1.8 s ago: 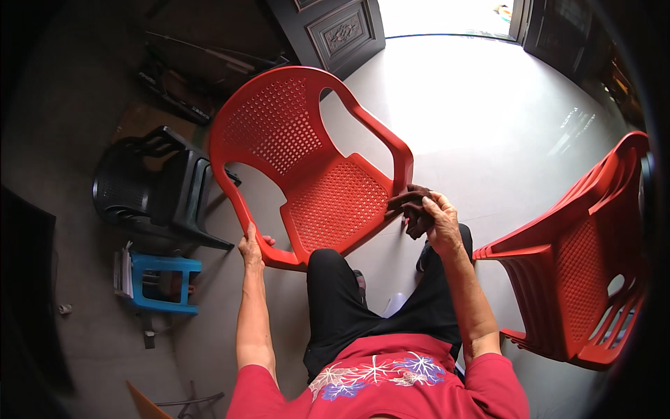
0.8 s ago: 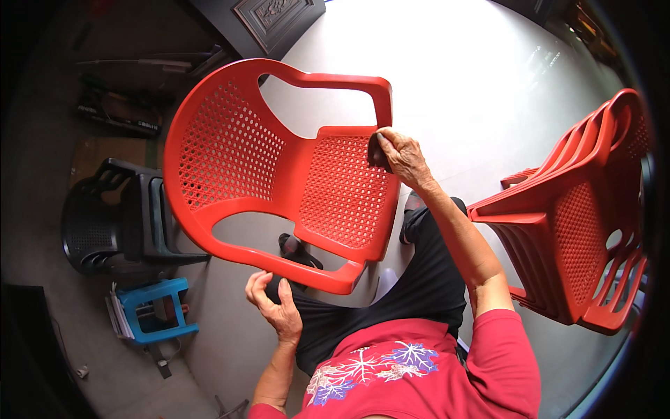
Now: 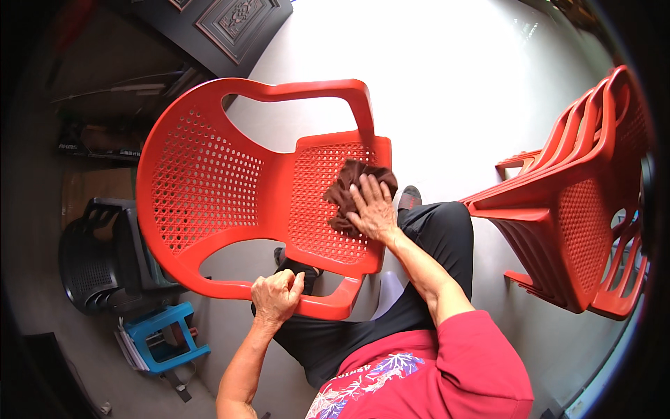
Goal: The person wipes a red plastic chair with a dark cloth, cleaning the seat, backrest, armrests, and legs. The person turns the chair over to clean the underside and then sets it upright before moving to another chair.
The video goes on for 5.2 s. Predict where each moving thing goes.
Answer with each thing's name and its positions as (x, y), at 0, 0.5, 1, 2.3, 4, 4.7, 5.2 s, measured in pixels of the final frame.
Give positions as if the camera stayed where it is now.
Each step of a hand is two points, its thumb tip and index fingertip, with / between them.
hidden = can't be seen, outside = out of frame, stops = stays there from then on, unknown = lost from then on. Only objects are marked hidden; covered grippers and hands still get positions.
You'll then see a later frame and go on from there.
dark brown cloth: (356, 194) (338, 202) (303, 164) (296, 241) (296, 241) (330, 242) (347, 203)
left hand: (302, 274)/(290, 285) (317, 300)/(296, 299) (320, 304)/(296, 303) (317, 301)/(296, 301) (311, 290)/(297, 294) (300, 292)/(288, 295) (298, 286)/(289, 292)
right hand: (351, 215)/(355, 187) (340, 211)/(334, 187) (298, 179)/(295, 155) (304, 258)/(293, 247) (291, 255)/(284, 252) (331, 262)/(320, 258) (355, 215)/(343, 207)

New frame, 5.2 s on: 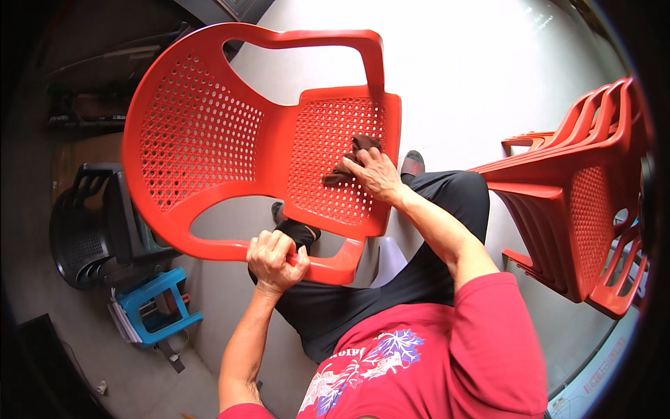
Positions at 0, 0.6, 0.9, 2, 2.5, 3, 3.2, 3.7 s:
red plastic armchair: (272, 151) (271, 161) (260, 165) (238, 170) (236, 168) (237, 161) (234, 161) (248, 143)
dark brown cloth: (354, 160) (325, 251) (293, 257) (255, 247) (186, 246) (129, 160) (160, 64) (141, 131)
left hand: (299, 248)/(288, 255) (303, 242)/(290, 244) (242, 241)/(235, 232) (161, 217)/(171, 198) (155, 249)/(175, 222) (194, 223)/(194, 221) (197, 224)/(194, 224) (196, 227)/(186, 225)
right hand: (361, 175)/(348, 166) (338, 262)/(328, 247) (309, 277)/(287, 268) (277, 268)/(257, 263) (209, 258)/(182, 256) (129, 156)/(124, 149) (160, 60)/(165, 51) (142, 132)/(126, 119)

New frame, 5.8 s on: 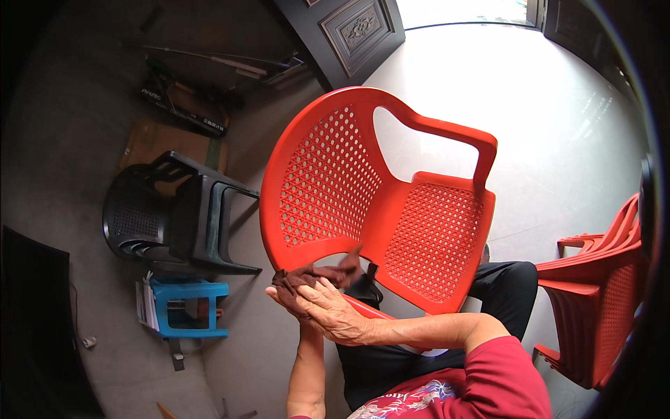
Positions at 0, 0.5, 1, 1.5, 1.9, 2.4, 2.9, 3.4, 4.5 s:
dark brown cloth: (312, 283) (344, 182) (343, 201) (318, 136) (384, 198) (294, 254) (375, 216) (337, 183) (323, 288)
left hand: (268, 284)/(280, 270) (286, 275)/(289, 256) (283, 272)/(289, 256) (283, 275)/(291, 257) (286, 278)/(295, 260) (291, 269)/(280, 259) (295, 272)/(291, 259) (286, 271)/(294, 254) (278, 268)/(310, 242)
right hand: (305, 311)/(289, 287) (343, 189)/(353, 168) (336, 217)/(340, 199) (329, 126)/(327, 112) (384, 201)/(393, 189) (283, 272)/(277, 253) (372, 220)/(375, 204) (323, 197)/(335, 180) (325, 277)/(330, 270)

